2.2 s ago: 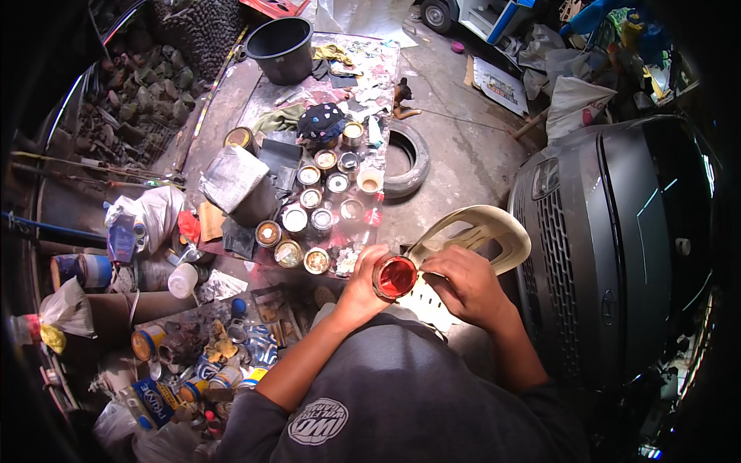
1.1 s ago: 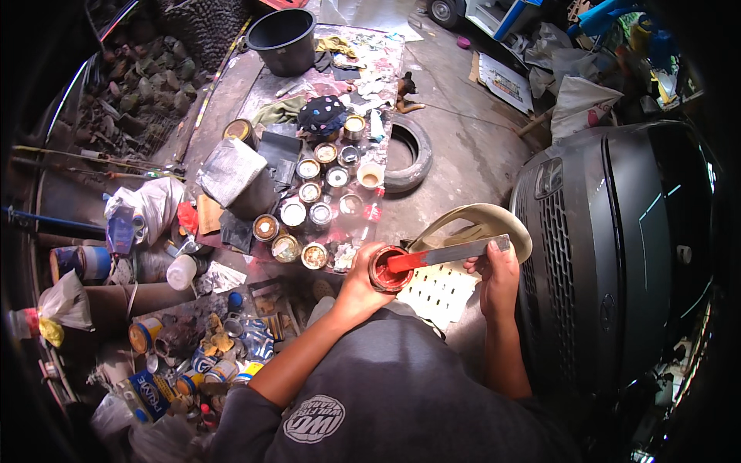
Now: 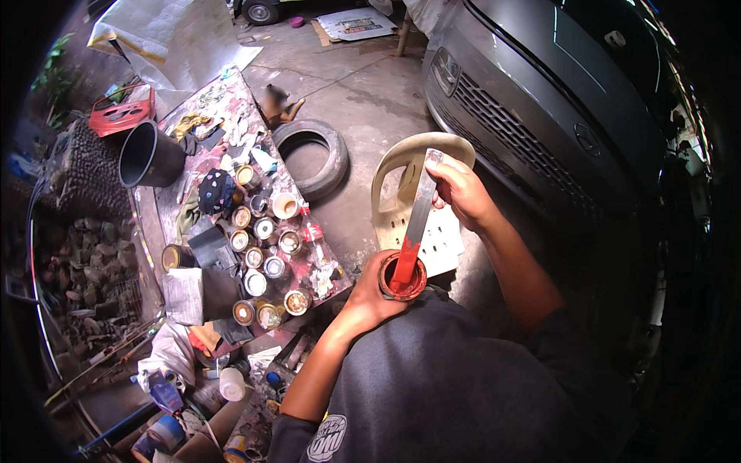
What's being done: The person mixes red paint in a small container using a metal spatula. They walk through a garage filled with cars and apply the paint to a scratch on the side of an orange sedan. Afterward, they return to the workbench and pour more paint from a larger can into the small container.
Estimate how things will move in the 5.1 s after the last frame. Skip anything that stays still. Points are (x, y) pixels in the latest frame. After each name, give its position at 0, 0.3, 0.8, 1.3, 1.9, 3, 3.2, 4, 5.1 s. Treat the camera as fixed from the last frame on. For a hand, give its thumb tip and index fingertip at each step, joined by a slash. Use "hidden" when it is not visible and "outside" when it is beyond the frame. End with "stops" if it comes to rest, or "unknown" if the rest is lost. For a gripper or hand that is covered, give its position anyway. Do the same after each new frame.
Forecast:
small jar of red paint: (402, 277) (398, 277) (406, 261) (408, 257) (348, 278) (332, 350) (348, 388) (467, 433) (479, 436)
flat metal spatula: (418, 219) (416, 220) (439, 216) (444, 209) (343, 281) (331, 375) (351, 424) (472, 448) (473, 434)
left hand: (409, 302)/(397, 252) (408, 302)/(392, 254) (410, 288)/(401, 243) (412, 281)/(402, 240) (367, 287)/(325, 261) (352, 335)/(303, 359) (358, 371)/(324, 404) (466, 421)/(466, 449) (481, 422)/(475, 449)
right hand: (430, 163)/(422, 170) (426, 168)/(419, 173) (461, 162)/(451, 159) (467, 159)/(464, 165) (369, 284)/(354, 278) (347, 360)/(325, 374) (361, 410)/(351, 424) (482, 442)/(465, 447) (479, 426)/(469, 436)

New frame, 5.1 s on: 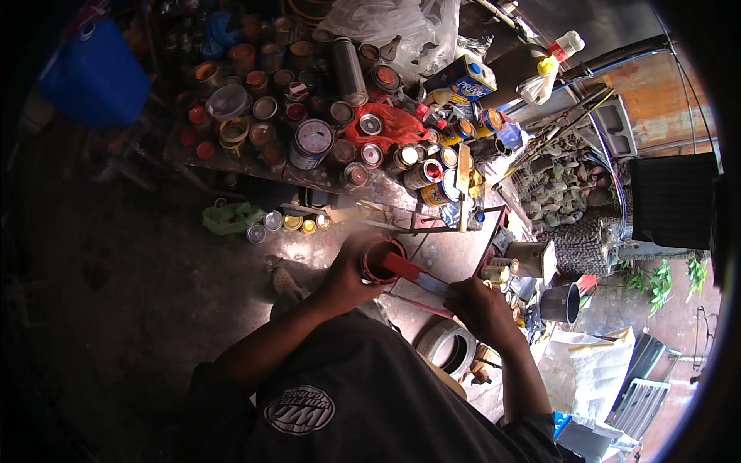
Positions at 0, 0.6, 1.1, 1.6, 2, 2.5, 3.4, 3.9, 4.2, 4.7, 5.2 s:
small jar of red paint: (382, 260) (383, 264) (387, 265) (386, 268) (387, 270) (384, 264) (366, 261) (363, 249) (345, 271) (184, 358) (96, 410)
flat metal spatula: (419, 277) (437, 285) (430, 283) (418, 285) (414, 285) (439, 294) (409, 279) (420, 246) (353, 260) (160, 326) (75, 389)
left hand: (388, 284)/(380, 237) (391, 286)/(382, 240) (387, 287)/(383, 240) (386, 290)/(382, 240) (386, 292)/(382, 243) (382, 285)/(377, 237) (374, 282)/(359, 235) (378, 268)/(352, 223) (366, 287)/(325, 248) (207, 355)/(160, 347) (99, 407)/(87, 405)
right hand: (448, 306)/(458, 292) (466, 314)/(475, 297) (463, 304)/(459, 309) (455, 296)/(450, 309) (445, 298)/(444, 310) (471, 308)/(466, 318) (437, 305)/(441, 284) (455, 260)/(448, 240) (350, 251)/(336, 218) (72, 200)/(77, 263) (187, 260)/(190, 256)

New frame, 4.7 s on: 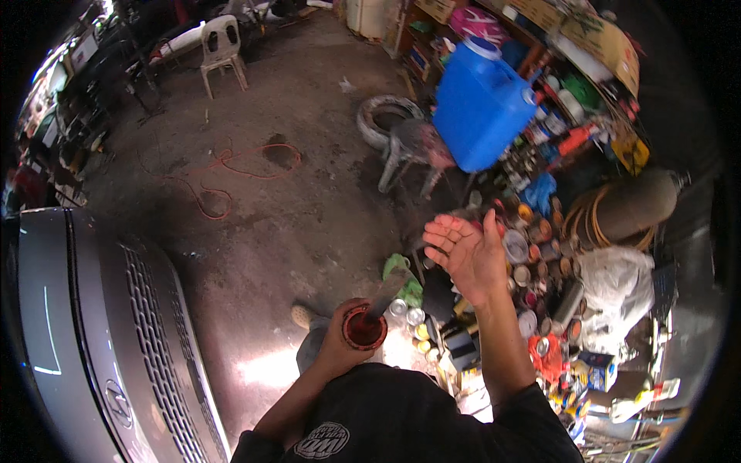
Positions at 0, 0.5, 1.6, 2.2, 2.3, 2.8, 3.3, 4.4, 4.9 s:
small jar of red paint: (365, 329) (206, 201) (110, 126) (85, 126) (83, 125) (69, 129) (60, 132) (43, 153) (33, 166)
flat metal spatula: (383, 299) (217, 168) (109, 121) (82, 125) (80, 124) (67, 128) (60, 131) (43, 152) (32, 167)
left hand: (380, 348)/(361, 303) (219, 210)/(204, 185) (117, 120)/(108, 125) (90, 120)/(83, 127) (88, 119)/(81, 127) (72, 125)/(67, 131) (64, 128)/(59, 133) (45, 149)/(42, 154) (35, 163)/(32, 168)
right hand: (495, 210)/(442, 219) (379, 270)/(384, 271) (182, 107)/(187, 108) (176, 110)/(177, 112) (154, 110)/(159, 109) (107, 122)/(112, 122) (122, 124)/(125, 122) (81, 137)/(83, 136) (50, 160)/(51, 161)

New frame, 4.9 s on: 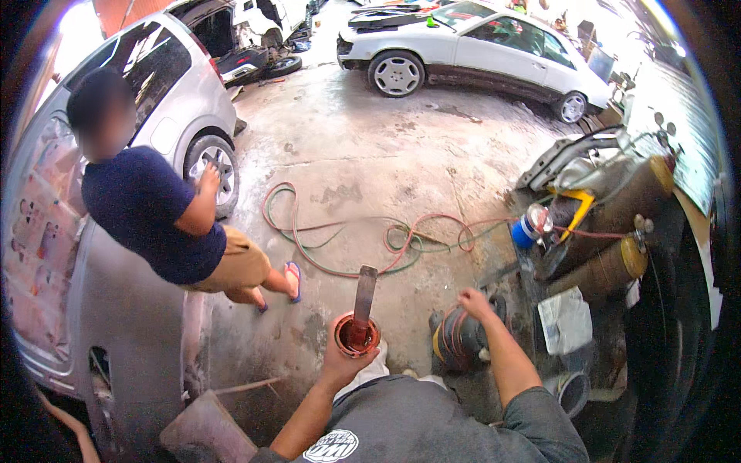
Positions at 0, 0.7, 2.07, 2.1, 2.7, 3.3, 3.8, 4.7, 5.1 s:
small jar of red paint: (357, 336) (306, 129) (279, 42) (280, 41) (278, 26) (287, 19) (298, 12) (316, 0) outside
flat metal spatula: (364, 302) (315, 115) (281, 39) (282, 38) (286, 25) (288, 18) (299, 11) outside outside
left hand: (380, 352)/(353, 315) (318, 135)/(305, 121) (285, 42)/(279, 41) (285, 41)/(280, 40) (284, 27)/(279, 26) (291, 20)/(288, 18) (301, 13)/(298, 11) (318, 0)/outside outside
right hand: (459, 298)/(460, 295) (426, 260)/(430, 268) (341, 93)/(344, 96) (341, 91)/(344, 94) (282, 4)/(283, 5) (326, 55)/(327, 58) (314, 13)/(315, 14) (340, 23)/(341, 24) (333, 6)/(334, 7)

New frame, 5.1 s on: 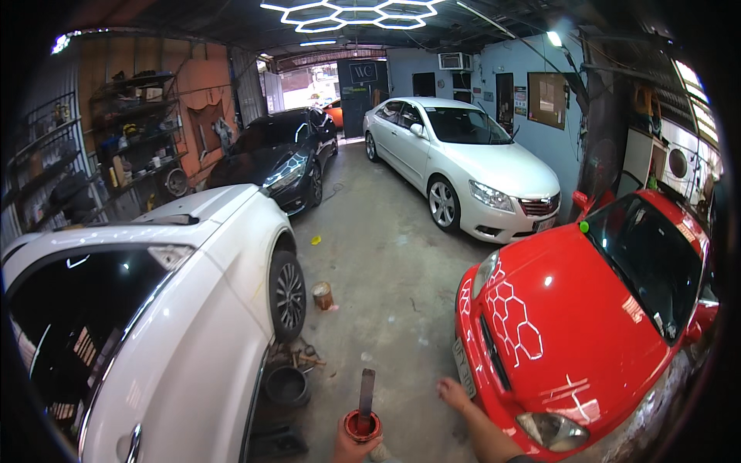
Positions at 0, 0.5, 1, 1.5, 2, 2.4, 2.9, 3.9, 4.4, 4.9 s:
small jar of red paint: (362, 426) (376, 258) (368, 205) (365, 167) (371, 152) (364, 144) (363, 137) (353, 124) (353, 119) (348, 116)
flat metal spatula: (366, 397) (376, 243) (367, 197) (365, 163) (373, 150) (367, 142) (365, 136) (355, 123) (355, 119) (349, 115)
left hand: (383, 439)/(362, 415) (388, 265)/(376, 255) (378, 207)/(367, 202) (371, 168)/(364, 166) (375, 153)/(369, 152) (366, 144)/(363, 143) (366, 137)/(363, 137) (355, 124)/(353, 123) (356, 119)/(353, 120) (350, 115)/(348, 116)
right hand: (437, 387)/(438, 384) (477, 388)/(479, 393) (416, 232)/(418, 235) (426, 244)/(428, 248) (402, 187)/(405, 190) (388, 172)/(391, 174) (393, 174)/(394, 177) (380, 152)/(381, 154) (368, 140)/(370, 141) (357, 132)/(357, 133)

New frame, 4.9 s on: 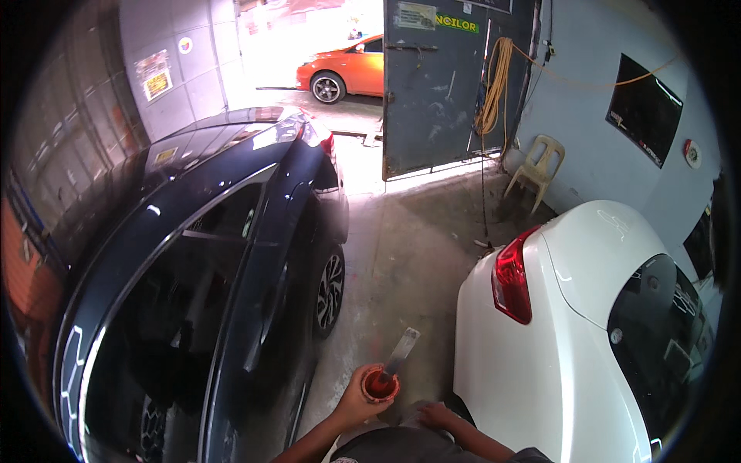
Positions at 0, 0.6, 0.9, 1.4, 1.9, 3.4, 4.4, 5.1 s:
small jar of red paint: (380, 384) (386, 190) (377, 159) (362, 122) (349, 108) (344, 89) stops
flat metal spatula: (398, 354) (394, 174) (384, 149) (362, 99) (351, 88) (345, 76) (341, 76) (351, 83)
left hand: (394, 404)/(377, 367) (397, 197)/(383, 182) (386, 165)/(375, 153) (368, 126)/(360, 117) (357, 110)/(349, 106) (347, 92)/(344, 85) stops
right hand: (415, 421)/(418, 410) (423, 241)/(427, 246) (404, 142)/(400, 145) (363, 100)/(362, 99) (353, 89)/(351, 88) (346, 77)/(345, 75) (343, 77)/(342, 75) (353, 82)/(353, 83)

